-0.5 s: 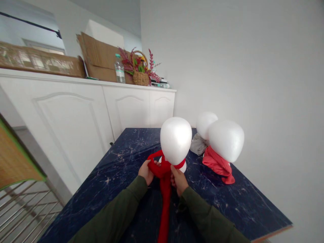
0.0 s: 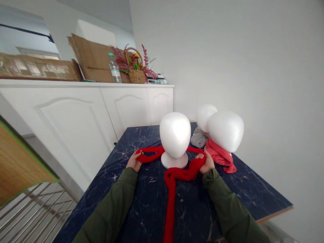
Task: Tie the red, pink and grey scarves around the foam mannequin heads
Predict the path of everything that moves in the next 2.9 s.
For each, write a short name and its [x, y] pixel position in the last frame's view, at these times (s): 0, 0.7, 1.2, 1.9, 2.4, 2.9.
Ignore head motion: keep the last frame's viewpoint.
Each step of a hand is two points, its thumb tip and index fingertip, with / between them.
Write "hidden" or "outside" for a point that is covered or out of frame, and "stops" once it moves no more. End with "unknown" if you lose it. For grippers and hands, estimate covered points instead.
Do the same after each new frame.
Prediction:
red scarf: [182, 173] [223, 207] [190, 215] [149, 186] stops
white foam mannequin head: [175, 136] [175, 136] [175, 136] [175, 136] [169, 135] [111, 128]
left hand: [142, 154]/[141, 151] [194, 211]/[196, 182] [164, 203]/[167, 197] [139, 154]/[138, 147] [176, 158]/[170, 149] [126, 143]/[114, 145]
right hand: [202, 150]/[202, 156] [240, 217]/[224, 207] unknown

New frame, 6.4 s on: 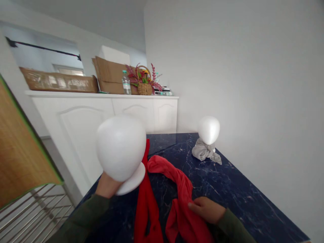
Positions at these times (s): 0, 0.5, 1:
pink scarf: [183, 192] [184, 205] [159, 179]
white foam mannequin head: [122, 150] [108, 148] [103, 148]
left hand: [132, 173]/[126, 160] [122, 166]/[107, 155] [117, 174]/[90, 166]
right hand: [189, 202]/[192, 209] [162, 159]/[164, 160] unknown

